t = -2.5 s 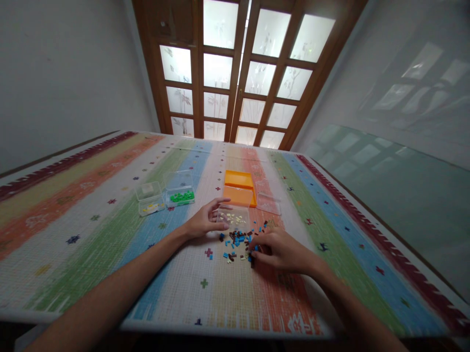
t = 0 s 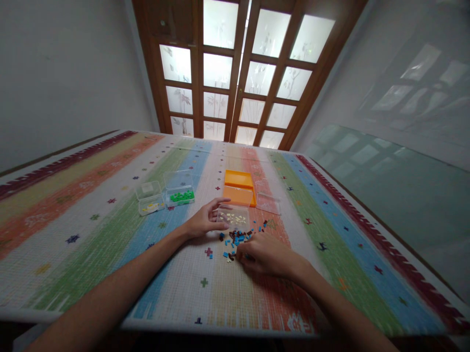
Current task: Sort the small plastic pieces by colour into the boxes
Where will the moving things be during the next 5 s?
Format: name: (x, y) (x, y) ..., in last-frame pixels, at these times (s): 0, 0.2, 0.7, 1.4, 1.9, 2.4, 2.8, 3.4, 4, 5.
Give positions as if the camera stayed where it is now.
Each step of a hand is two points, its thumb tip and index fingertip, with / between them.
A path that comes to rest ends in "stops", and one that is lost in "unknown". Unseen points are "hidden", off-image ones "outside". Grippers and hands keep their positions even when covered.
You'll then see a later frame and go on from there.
small cream plastic piece: (237, 256) (238, 255) (240, 230) (236, 213) hidden hidden hidden hidden hidden hidden
small cream plastic piece: (228, 261) (228, 261) (228, 261) (228, 261) (228, 261) (227, 258) (237, 218) hidden hidden hidden
right hand: (246, 258)/(241, 263) (247, 256)/(243, 262) (245, 233)/(241, 234) (242, 215)/(237, 216) (243, 251)/(235, 254) (234, 257)/(235, 262) (240, 221)/(239, 224) (235, 218)/(236, 223) (237, 219)/(236, 223) (239, 217)/(235, 217)

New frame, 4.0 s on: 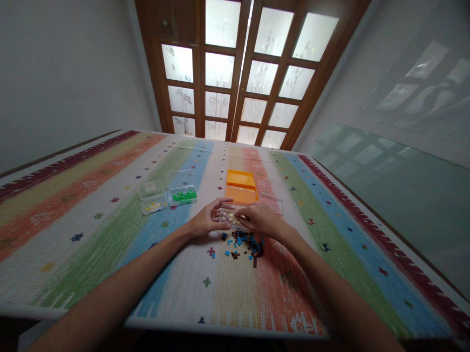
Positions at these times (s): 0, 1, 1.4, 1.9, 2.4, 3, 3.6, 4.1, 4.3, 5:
clear plastic box of cream pieces: (232, 214) (232, 215) (233, 214) (235, 214) (236, 211) (236, 210) (234, 209) (231, 207) (230, 203) (229, 201)
left hand: (232, 230)/(234, 202) (231, 229)/(234, 202) (231, 229)/(234, 202) (231, 228)/(233, 201) (230, 224)/(231, 199) (230, 223)/(230, 198) (230, 222)/(230, 197) (228, 220)/(227, 195) (226, 217)/(225, 193) (224, 213)/(222, 190)
right hand: (240, 219)/(238, 223) (241, 217)/(237, 217) (246, 214)/(240, 214) (263, 240)/(257, 241) (268, 250)/(260, 252) (262, 250)/(248, 249) (249, 243)/(236, 235) (264, 231)/(255, 230) (276, 226)/(268, 225) (260, 243)/(240, 225)

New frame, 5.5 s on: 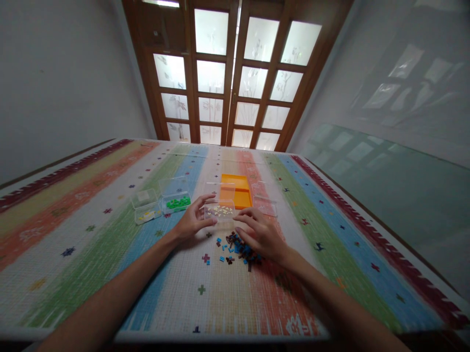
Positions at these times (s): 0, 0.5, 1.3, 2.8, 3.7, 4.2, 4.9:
clear plastic box of cream pieces: (220, 207) (207, 198) (200, 194) (210, 194) stops
orange hinged plastic box: (236, 191) (236, 191) (236, 191) (234, 191) (237, 202) stops
left hand: (217, 223)/(216, 198) (211, 212)/(209, 190) (168, 181)/(177, 180) (212, 217)/(201, 230) (217, 226)/(209, 235) (216, 235)/(218, 237) (217, 247)/(214, 248)
right hand: (238, 229)/(231, 222) (219, 211)/(217, 214) (209, 207)/(208, 211) (249, 212)/(248, 210) (255, 226)/(252, 228) (264, 258)/(262, 256) (268, 254)/(265, 255)

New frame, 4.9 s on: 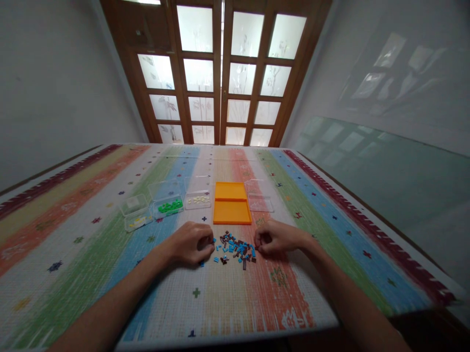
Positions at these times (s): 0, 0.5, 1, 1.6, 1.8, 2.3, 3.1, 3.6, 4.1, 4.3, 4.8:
small brown plastic piece: (256, 247) (240, 212) (239, 211) stops
small brown plastic piece: (214, 244) (213, 241) (223, 208) (229, 207) stops
left hand: (211, 247)/(209, 249) (211, 241)/(209, 242) (220, 211)/(221, 211) (226, 208)/(226, 213) (223, 208)/(226, 211) (221, 236)/(223, 241) (223, 239)/(227, 244) (222, 239)/(220, 245) (221, 235)/(224, 241) (221, 231)/(224, 235) (220, 210)/(224, 211)
right hand: (264, 250)/(260, 252) (243, 214)/(241, 215) (237, 222)/(231, 222) (245, 236)/(239, 240) (243, 229)/(238, 231) (235, 234)/(227, 236) (242, 239)/(233, 237) (241, 238)/(233, 237) (240, 237)/(234, 239) (242, 228)/(236, 230) (243, 213)/(238, 211)

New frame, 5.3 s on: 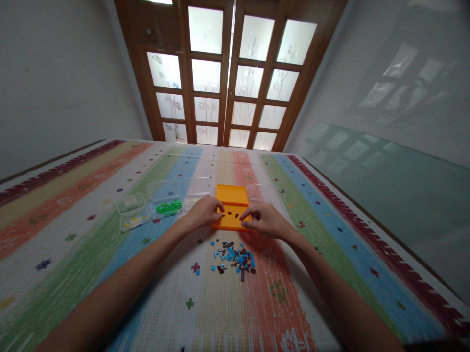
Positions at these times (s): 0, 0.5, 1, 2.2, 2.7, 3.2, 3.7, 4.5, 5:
left hand: (218, 214)/(223, 214) (214, 237)/(219, 241) (215, 238)/(220, 244) (221, 217)/(226, 220) (219, 220)/(224, 222) (220, 244)/(223, 250) (222, 222)/(223, 223) (214, 217)/(221, 219) (216, 218)/(220, 218)
right hand: (243, 224)/(238, 223) (237, 245)/(228, 246) (248, 213)/(243, 213) (250, 218)/(243, 219) (232, 246)/(226, 247) (240, 243)/(233, 248) (241, 244)/(235, 245) (239, 220)/(233, 220) (247, 218)/(239, 218)

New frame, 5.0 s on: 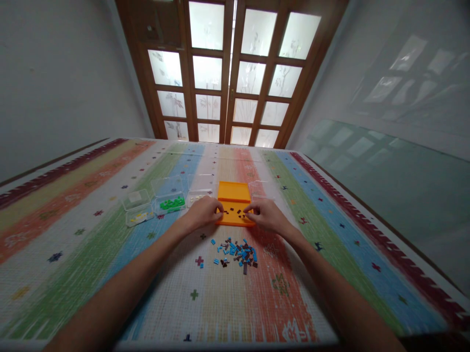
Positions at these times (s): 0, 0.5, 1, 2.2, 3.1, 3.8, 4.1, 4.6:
left hand: (219, 214)/(222, 215) (221, 215)/(221, 217) (218, 213)/(217, 220) (224, 216)/(230, 219) (227, 217)/(227, 223) (225, 215)/(228, 219) (224, 217)/(225, 223) (225, 215)/(228, 216)
right hand: (249, 215)/(241, 214) (244, 218)/(237, 217) (244, 220)/(237, 222) (244, 217)/(241, 224) (245, 216)/(240, 218) (248, 215)/(241, 217) stops

